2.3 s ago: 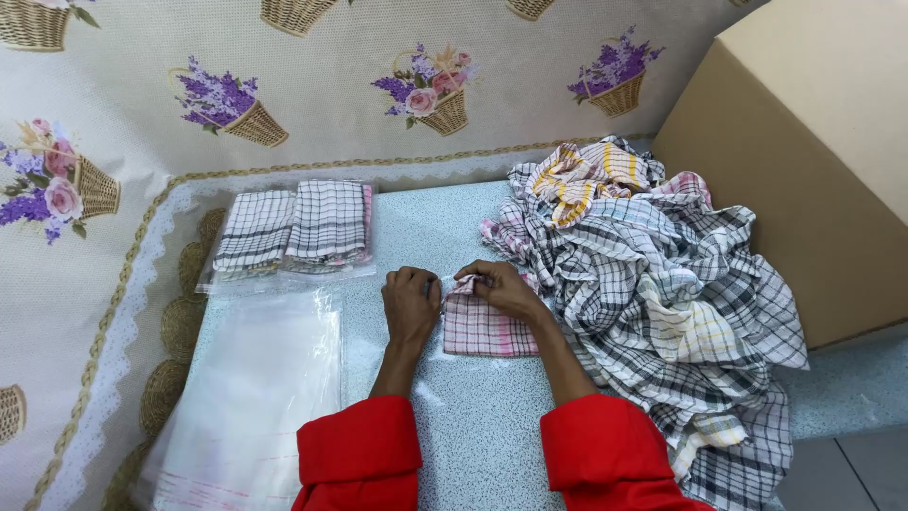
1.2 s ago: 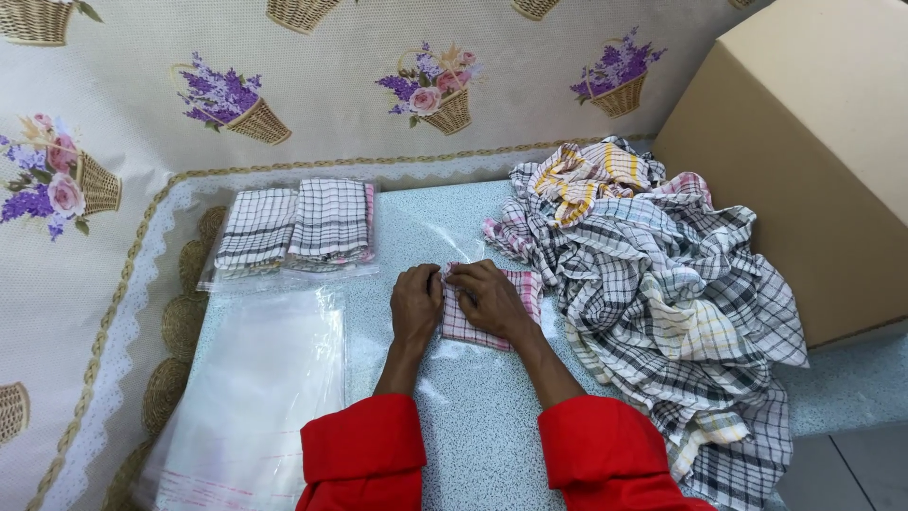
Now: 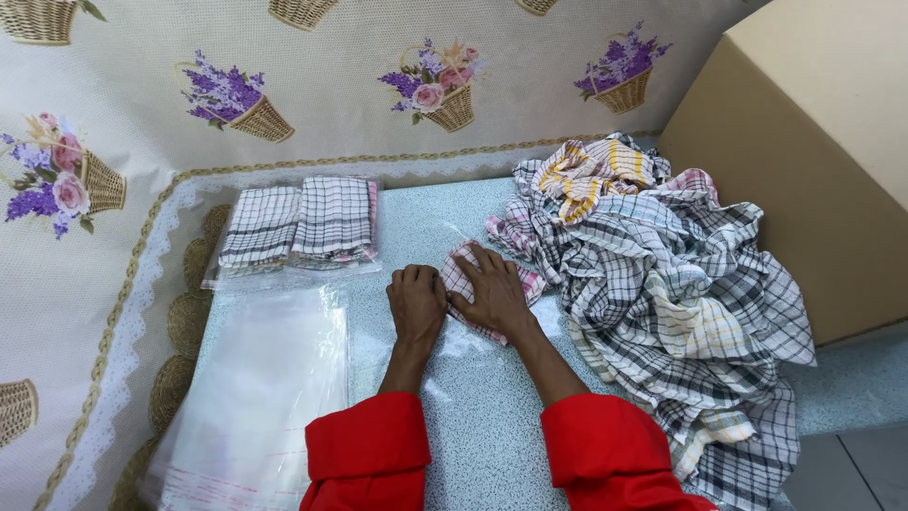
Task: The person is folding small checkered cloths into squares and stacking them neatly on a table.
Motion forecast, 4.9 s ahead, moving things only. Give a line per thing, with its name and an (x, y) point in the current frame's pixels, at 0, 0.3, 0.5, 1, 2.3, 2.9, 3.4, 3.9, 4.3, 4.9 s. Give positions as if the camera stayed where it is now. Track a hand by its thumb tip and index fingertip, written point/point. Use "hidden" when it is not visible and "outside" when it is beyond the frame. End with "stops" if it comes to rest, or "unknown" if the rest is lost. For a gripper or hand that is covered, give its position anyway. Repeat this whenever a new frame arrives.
pink checkered cloth: (490, 294) (488, 293) (488, 293) (489, 292) (467, 274) (447, 250) (477, 299) (466, 288) (460, 277) (456, 272)
clear plastic bag: (480, 291) (478, 290) (478, 290) (479, 290) (464, 278) (443, 262) (457, 282) (458, 288) (460, 284) (456, 280)
left hand: (438, 281)/(435, 277) (434, 281)/(435, 276) (431, 284)/(432, 275) (431, 281)/(436, 274) (412, 279)/(414, 253) (409, 278)/(406, 250) (385, 264)/(381, 252) stops
right hand: (449, 295)/(456, 260) (460, 278)/(455, 258) (457, 279)/(453, 256) (459, 284)/(454, 266) (435, 281)/(427, 259) (406, 259)/(411, 231) (432, 313)/(447, 287) (423, 295)/(432, 265) (417, 287)/(425, 258) (412, 281)/(421, 254)

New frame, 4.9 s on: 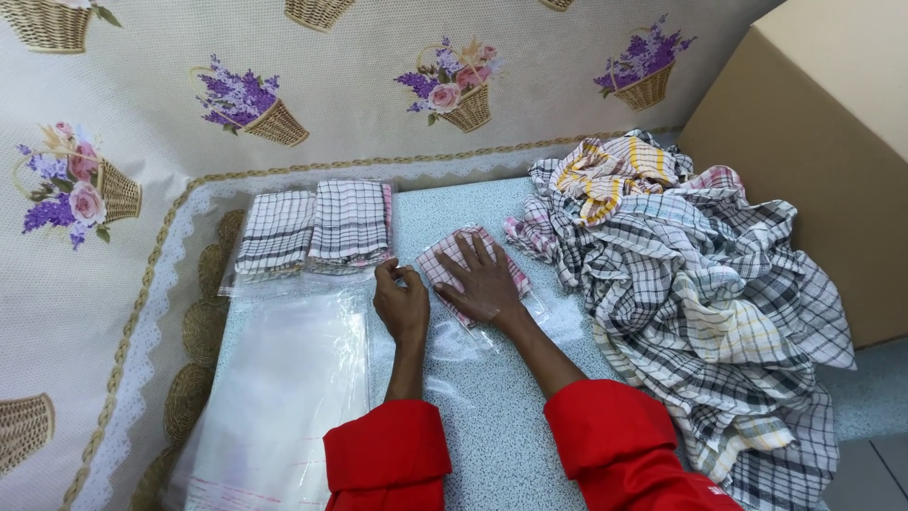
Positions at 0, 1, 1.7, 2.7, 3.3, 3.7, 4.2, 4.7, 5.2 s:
pink checkered cloth: (474, 275) (471, 272) (472, 272) (463, 269) (451, 263) (458, 274) (467, 277) (468, 279) (476, 273)
clear plastic bag: (474, 284) (471, 279) (472, 278) (465, 276) (453, 275) (462, 288) (470, 291) stops
left hand: (406, 271)/(396, 263) (414, 269)/(409, 265) (431, 262)/(430, 270) (425, 271)/(423, 271) (421, 270)/(418, 269) (431, 263)/(409, 245) (462, 285)/(453, 262) (457, 292)/(452, 261) (446, 282)/(437, 287)
right hand: (430, 286)/(438, 257) (441, 271)/(455, 255) (439, 277)/(451, 237) (449, 283)/(444, 264) (447, 299)/(464, 322) (455, 267)/(457, 241) (473, 262)/(476, 239) (466, 270)/(477, 241) (497, 267)/(502, 241)

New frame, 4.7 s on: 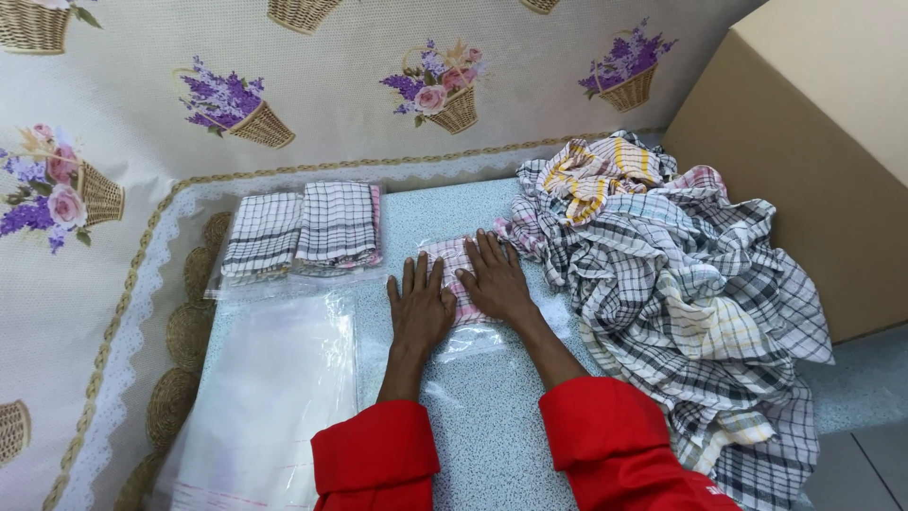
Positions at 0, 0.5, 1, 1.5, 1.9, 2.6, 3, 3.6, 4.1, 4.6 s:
pink checkered cloth: (457, 280) (465, 274) (383, 246) (350, 231) (353, 232) (356, 231) (361, 218) (264, 240) stops
clear plastic bag: (460, 294) (465, 291) (386, 256) (350, 241) (355, 243) (357, 240) (362, 227) (262, 249) stops
left hand: (446, 293)/(441, 262) (435, 283)/(426, 289) (365, 259)/(339, 254) (328, 266)/(317, 259) (331, 288)/(297, 275) (333, 278)/(313, 265) (341, 242)/(353, 231) (213, 298)/(216, 279) (256, 257)/(239, 259) (344, 242)/(346, 238)
right hand: (455, 271)/(465, 242) (486, 268)/(491, 242) (437, 290)/(438, 249) (439, 295)/(435, 255) (437, 294)/(435, 257) (439, 289)/(434, 260) (436, 291)/(429, 264) (436, 288)/(433, 266) (437, 289)/(432, 267) (463, 238)/(461, 236)

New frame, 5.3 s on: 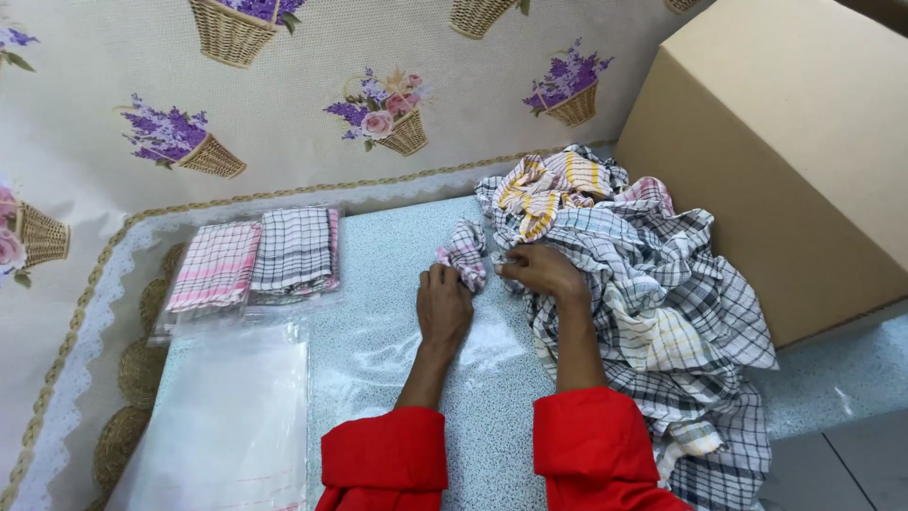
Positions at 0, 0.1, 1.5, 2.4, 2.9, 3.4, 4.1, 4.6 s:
black checkered cloth with pink stripe: (464, 255) (450, 264) (433, 303) (403, 285) (415, 314) (415, 317) (414, 331) (419, 316)
left hand: (460, 286)/(457, 280) (441, 296)/(437, 290) (410, 265)/(434, 267) (381, 266)/(379, 253) (383, 283)/(361, 262) (436, 303)/(428, 306) (408, 273)/(407, 289) (401, 289)/(413, 276)
right hand: (498, 271)/(507, 259) (501, 268)/(509, 255) (449, 257)/(445, 264) (434, 268)/(436, 261) (460, 266)/(455, 245) (450, 297)/(443, 287) (423, 303)/(408, 300) (434, 303)/(416, 294)

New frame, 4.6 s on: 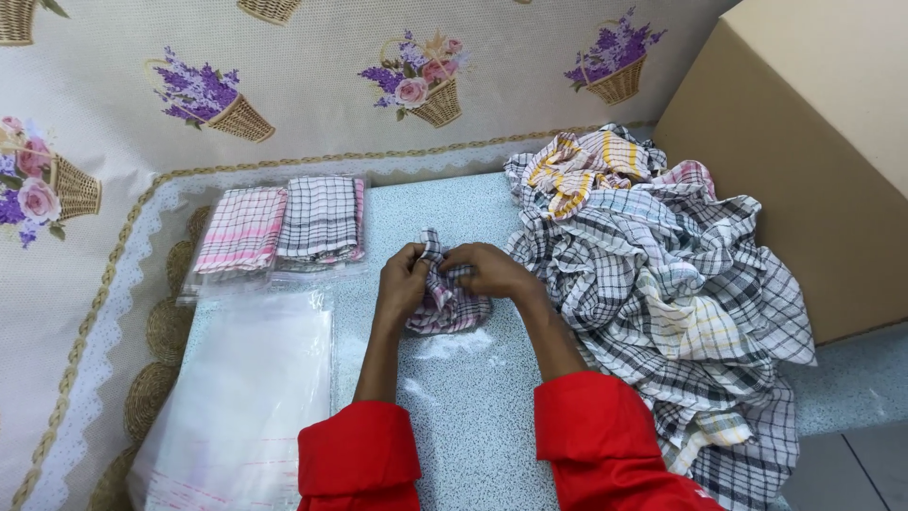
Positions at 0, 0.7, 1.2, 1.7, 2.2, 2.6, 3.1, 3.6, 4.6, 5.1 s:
black checkered cloth with pink stripe: (444, 294) (430, 274) (436, 276) (436, 276) (435, 278) (429, 278) (429, 274) (430, 271) (427, 278) (450, 304)
left hand: (428, 266)/(440, 253) (438, 265)/(407, 248) (428, 274)/(437, 276) (408, 281)/(420, 240) (396, 291)/(406, 280) (401, 315)/(412, 302) (453, 319)/(431, 298) (433, 306)/(434, 297) (427, 307)/(430, 304) (511, 353)/(512, 340)
right hand: (460, 282)/(442, 272) (441, 275)/(439, 268) (463, 239)/(464, 224) (452, 243)/(465, 251) (465, 262)/(461, 261) (472, 279)/(466, 282) (480, 284)/(469, 277) (479, 273)/(471, 267) (456, 282)/(457, 283) (460, 273)/(449, 274)

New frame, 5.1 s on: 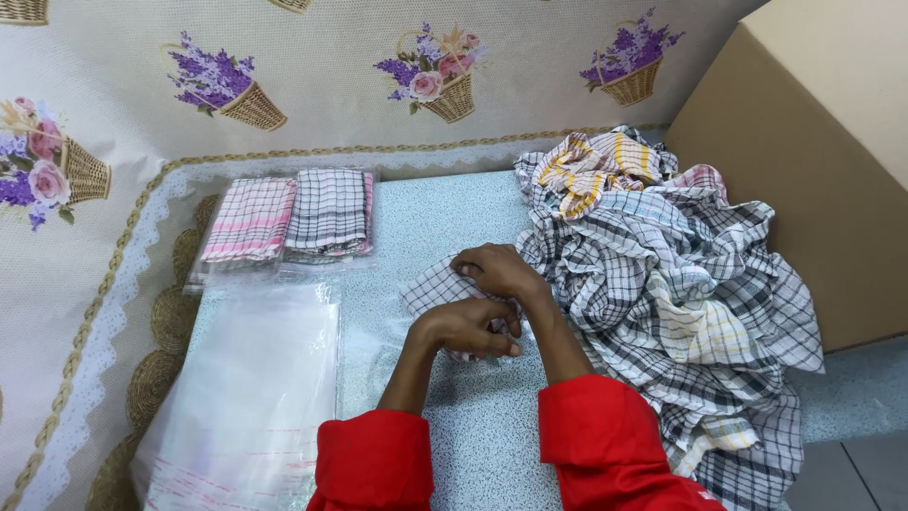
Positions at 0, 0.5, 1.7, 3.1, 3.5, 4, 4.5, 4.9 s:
black checkered cloth with pink stripe: (457, 299) (464, 308) (471, 308) (467, 306) (469, 307) (471, 307) (471, 306) (482, 299)
clear plastic bag: hidden hidden hidden (269, 384) (262, 394) (391, 354) (412, 272) (418, 269)
left hand: (519, 351)/(519, 338) (425, 310)/(413, 294) (459, 268)/(456, 270) (258, 354)/(253, 360) (243, 387)/(241, 382) (405, 295)/(396, 295) (451, 287)/(445, 271) (452, 315)/(449, 292)
right hand: (467, 270)/(457, 270) (477, 291)/(476, 274) (484, 239)/(484, 238) (447, 319)/(468, 272) (448, 318)/(470, 271) (448, 319)/(470, 273) (456, 317)/(467, 275) (461, 308)/(480, 267)

